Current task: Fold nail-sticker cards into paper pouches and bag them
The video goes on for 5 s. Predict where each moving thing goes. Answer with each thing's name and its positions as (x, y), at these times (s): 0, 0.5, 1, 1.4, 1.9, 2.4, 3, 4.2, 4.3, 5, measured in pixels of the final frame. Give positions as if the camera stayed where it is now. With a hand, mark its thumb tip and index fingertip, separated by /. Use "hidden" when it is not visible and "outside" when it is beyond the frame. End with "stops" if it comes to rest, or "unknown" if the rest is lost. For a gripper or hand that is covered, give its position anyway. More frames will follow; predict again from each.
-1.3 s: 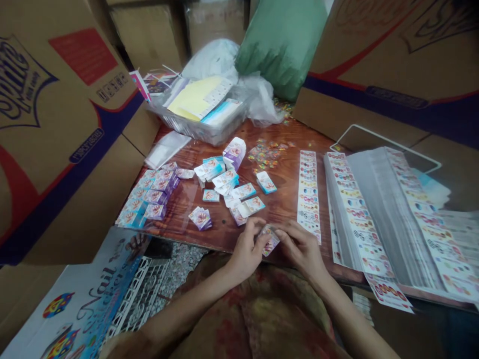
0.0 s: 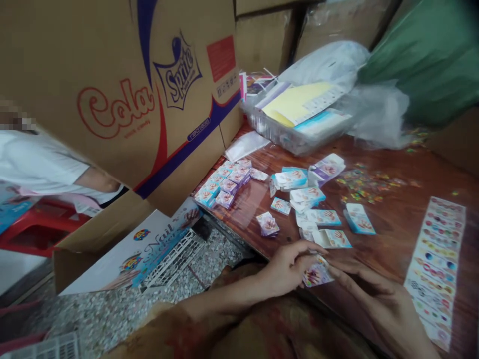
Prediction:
small purple nail-sticker box: (316, 271) (294, 272) (283, 264) (276, 264) (254, 237) (244, 205) (267, 216) (239, 210) (236, 210) (242, 206)
small stack of purple boxes: (267, 224) (267, 224) (267, 224) (267, 224) (267, 224) (267, 224) hidden (237, 216) (235, 216) (241, 212)
left hand: (320, 259)/(330, 256) (297, 258)/(305, 258) (280, 254)/(289, 248) (277, 251)/(285, 246) (253, 229)/(248, 227) (232, 216)/(225, 203) (218, 209)/(219, 209) (223, 217)/(222, 218) (224, 216)/(220, 216) (236, 215)/(225, 213)
right hand: (332, 275)/(327, 264) (304, 267)/(302, 265) (294, 257)/(290, 256) (288, 261)/(279, 259) (251, 251)/(259, 230) (250, 214)/(246, 203) (227, 204)/(225, 196) (238, 217)/(244, 205) (235, 216)/(239, 205) (243, 214)/(245, 200)

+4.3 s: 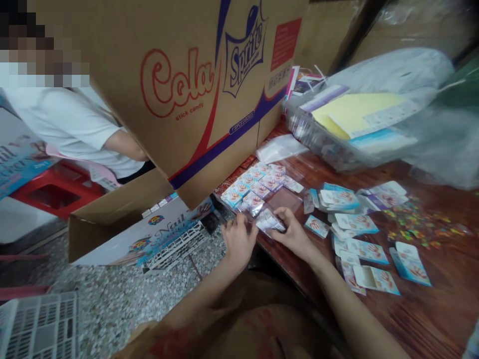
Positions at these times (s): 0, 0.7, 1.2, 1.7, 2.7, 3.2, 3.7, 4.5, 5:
small purple nail-sticker box: (268, 220) (274, 217) (265, 220) (257, 219) (258, 218) (254, 215) stops
small stack of purple boxes: (269, 228) (275, 224) (266, 228) (257, 226) (258, 225) (255, 222) stops
left hand: (252, 223)/(247, 222) (264, 225)/(252, 220) (247, 226)/(248, 224) (244, 227)/(246, 225) (243, 222)/(244, 224) (242, 222)/(242, 225) (247, 228)/(243, 228) (246, 229)/(249, 232) (247, 230)/(250, 234)
right hand: (268, 229)/(274, 216) (277, 227)/(281, 213) (268, 232)/(266, 219) (258, 229)/(252, 218) (260, 228)/(252, 219) (256, 225)/(248, 217) (260, 229)/(250, 212) (262, 229)/(251, 206) (260, 230)/(251, 207)

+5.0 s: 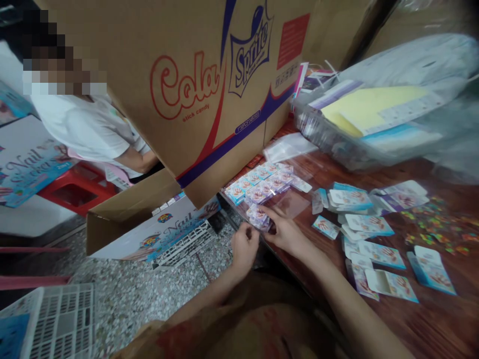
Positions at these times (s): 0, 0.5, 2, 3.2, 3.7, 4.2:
small purple nail-sticker box: (257, 213) (256, 213) (251, 210) (249, 207) stops
right hand: (266, 229)/(256, 207) (262, 226)/(259, 210) (263, 225)/(249, 210) (257, 218)/(252, 210) (260, 210)/(252, 205) (255, 207)/(255, 203)

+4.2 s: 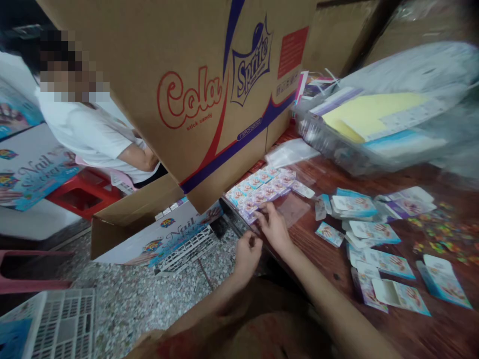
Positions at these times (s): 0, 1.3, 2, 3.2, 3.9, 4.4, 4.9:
clear plastic bag of nail-sticker boxes: (262, 190) (260, 189) (273, 192) (270, 199) (272, 202) stops
left hand: (257, 240)/(259, 244) (259, 213)/(245, 197) (241, 211)/(246, 199) (300, 235)/(303, 234) (290, 242)/(291, 239) (239, 224)/(236, 225) (240, 229)/(236, 232)
right hand: (257, 213)/(257, 209) (306, 200)/(309, 193) (309, 213)/(305, 212) (309, 255)/(305, 260) (317, 260)/(315, 266) (315, 257)/(315, 264) (265, 228)/(260, 218)

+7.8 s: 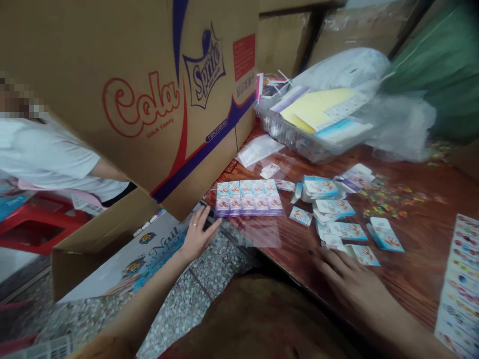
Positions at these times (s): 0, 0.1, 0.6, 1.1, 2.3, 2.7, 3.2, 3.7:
clear plastic bag of nail-sticker boxes: (249, 198) (249, 198) (248, 198) (248, 198) (245, 200) (248, 199) (247, 199) (241, 210)
left hand: (213, 229)/(219, 220) (219, 228)/(225, 219) (223, 226)/(227, 224) (223, 219)/(223, 220) (213, 197)/(213, 203) (214, 195)/(211, 205) (216, 197)/(211, 207) (205, 204)/(204, 201)

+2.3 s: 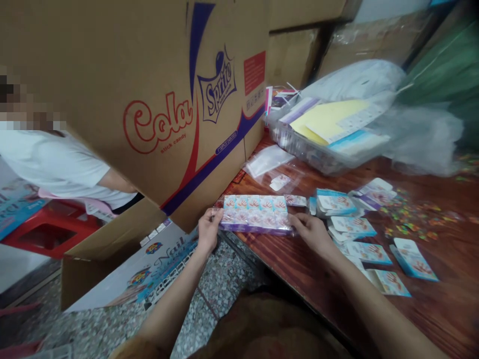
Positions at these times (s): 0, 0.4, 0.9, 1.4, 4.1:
clear plastic bag of nail-sticker boxes: (255, 213) (258, 212) (257, 212) (251, 224) outside
left hand: (223, 210)/(222, 215) (223, 208)/(220, 218) (224, 209)/(220, 220) (214, 217)/(212, 213) outside/(438, 341)
right hand: (290, 215)/(291, 227) (290, 215)/(287, 223) (290, 218)/(288, 219) (287, 237)/(281, 233) outside

